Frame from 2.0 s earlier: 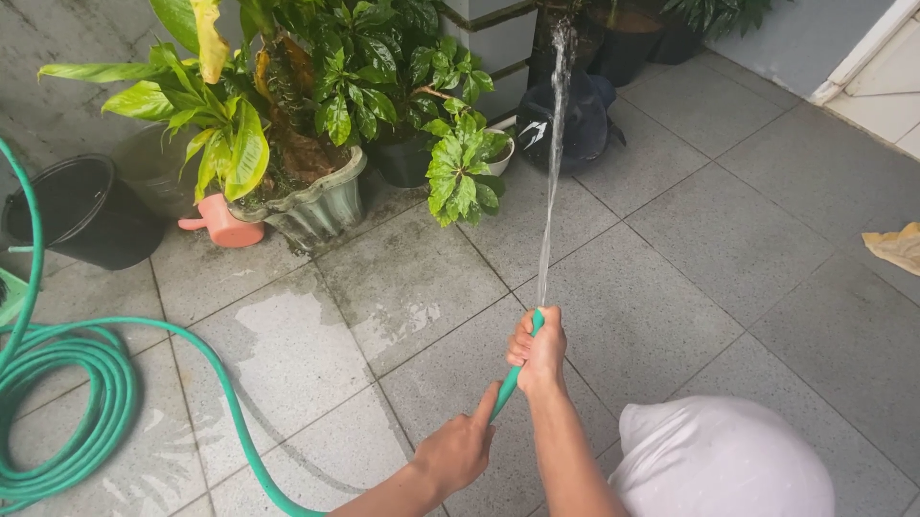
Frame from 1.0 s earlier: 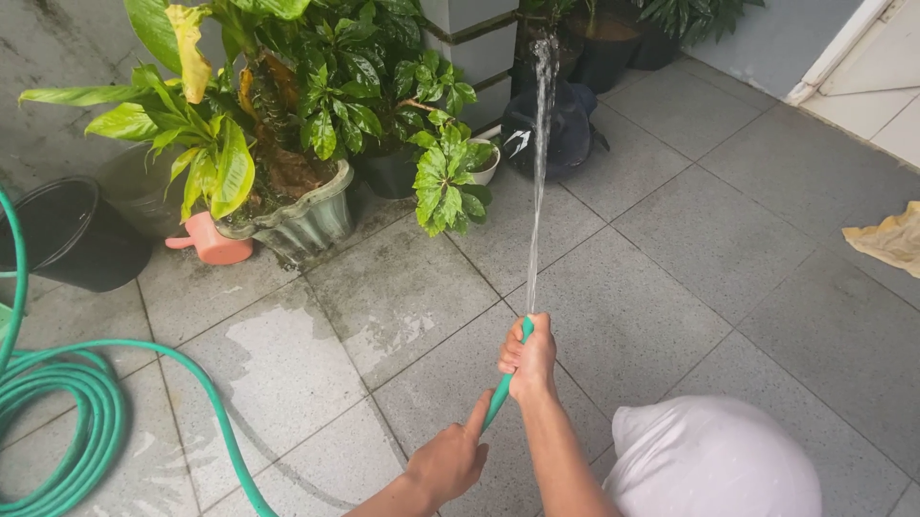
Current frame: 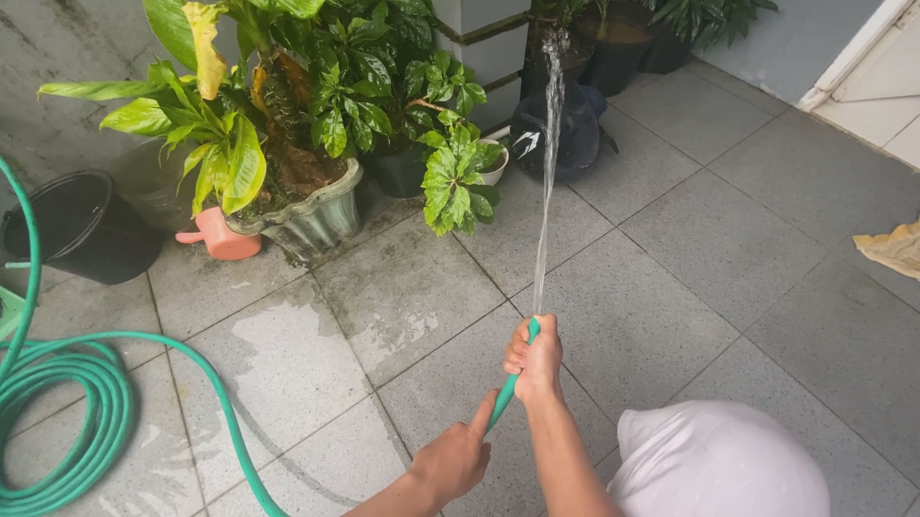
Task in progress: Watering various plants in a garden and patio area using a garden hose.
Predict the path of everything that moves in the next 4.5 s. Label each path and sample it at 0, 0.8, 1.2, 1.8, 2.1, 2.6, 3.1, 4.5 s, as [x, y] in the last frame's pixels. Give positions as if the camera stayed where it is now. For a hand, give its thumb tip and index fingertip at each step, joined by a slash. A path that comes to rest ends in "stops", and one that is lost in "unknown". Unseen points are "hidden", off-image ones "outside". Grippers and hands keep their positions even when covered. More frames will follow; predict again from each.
green garden hose: [507, 389] [509, 390] [509, 390] [509, 390] [509, 390] [508, 391] [509, 391] [530, 398]
left hand: [487, 447]/[492, 392] [485, 447]/[492, 394] [485, 446]/[492, 395] [484, 445]/[492, 394] [484, 446]/[493, 394] [484, 446]/[493, 394] [484, 446]/[493, 394] [496, 446]/[517, 407]
right hand: [532, 321]/[529, 338] [533, 321]/[530, 340] [534, 321]/[531, 340] [534, 320]/[530, 339] [534, 321]/[530, 339] [533, 324]/[530, 340] [533, 323]/[531, 340] [569, 324]/[564, 344]

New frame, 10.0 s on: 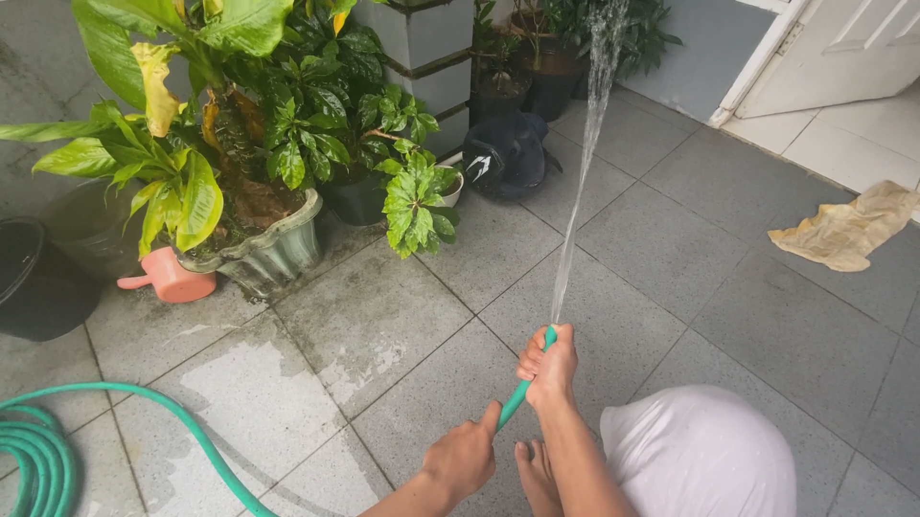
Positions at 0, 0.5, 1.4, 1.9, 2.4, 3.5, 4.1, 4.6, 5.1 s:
right hand: [548, 332]/[545, 348] [549, 331]/[546, 348] [540, 328]/[539, 345] [526, 325]/[527, 342] stops

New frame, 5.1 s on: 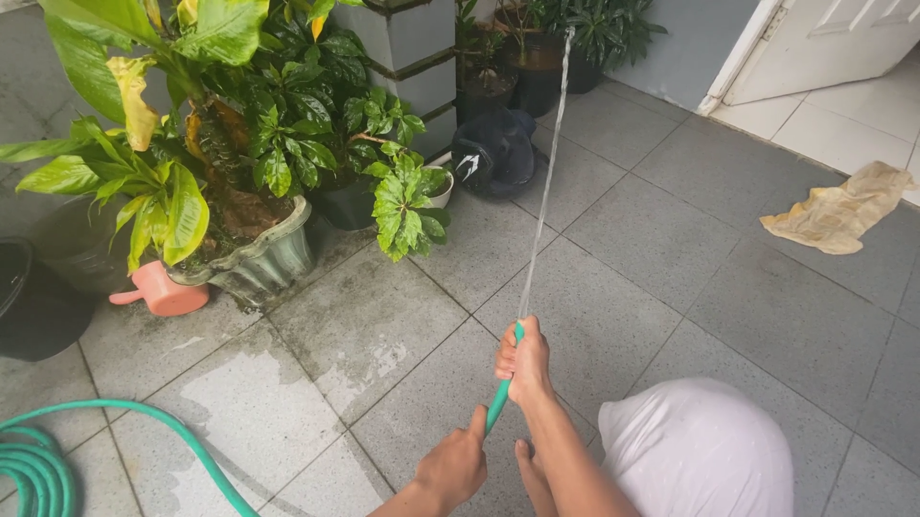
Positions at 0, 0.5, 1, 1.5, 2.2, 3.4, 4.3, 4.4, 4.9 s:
green garden hose: [500, 396] [496, 387] [491, 378] [494, 379] [499, 387] [484, 377] [332, 396] [267, 431] outside
left hand: [472, 455]/[482, 423] [468, 442]/[478, 409] [463, 429]/[472, 403] [461, 432]/[475, 414] [487, 434]/[484, 409] [460, 433]/[465, 395] [367, 436]/[354, 420] [322, 441]/[309, 439] outside
right hand: [517, 326]/[516, 343] [511, 320]/[510, 334] [507, 312]/[506, 325] [514, 311]/[512, 325] [522, 316]/[518, 332] [496, 304]/[493, 324] [270, 309]/[278, 334] [140, 385]/[176, 407] outside

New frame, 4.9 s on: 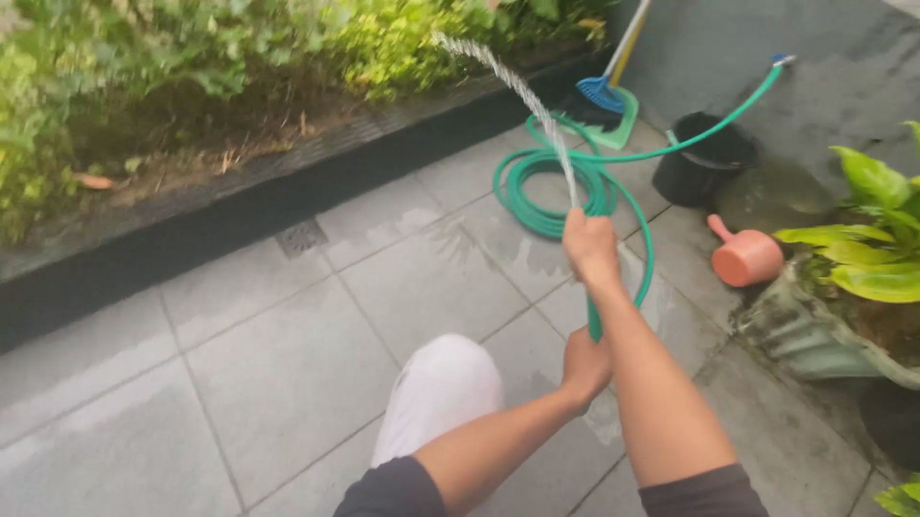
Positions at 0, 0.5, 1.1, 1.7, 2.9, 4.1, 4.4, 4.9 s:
green garden hose: [594, 316] [592, 270] [578, 264] [590, 260] [586, 260] [577, 272] stops
left hand: [626, 318]/[632, 334] [603, 295]/[606, 315] [588, 290]/[578, 298] [592, 286]/[590, 292] [589, 283]/[584, 293] [587, 297]/[585, 302] [596, 303]/[590, 302] [594, 302]/[588, 304]
right hand: [587, 204]/[580, 229] [572, 186]/[574, 205] [586, 183]/[588, 201] [600, 188]/[603, 201] [596, 191]/[598, 203] [577, 199]/[584, 212] [576, 200]/[583, 213] [573, 207]/[578, 217]

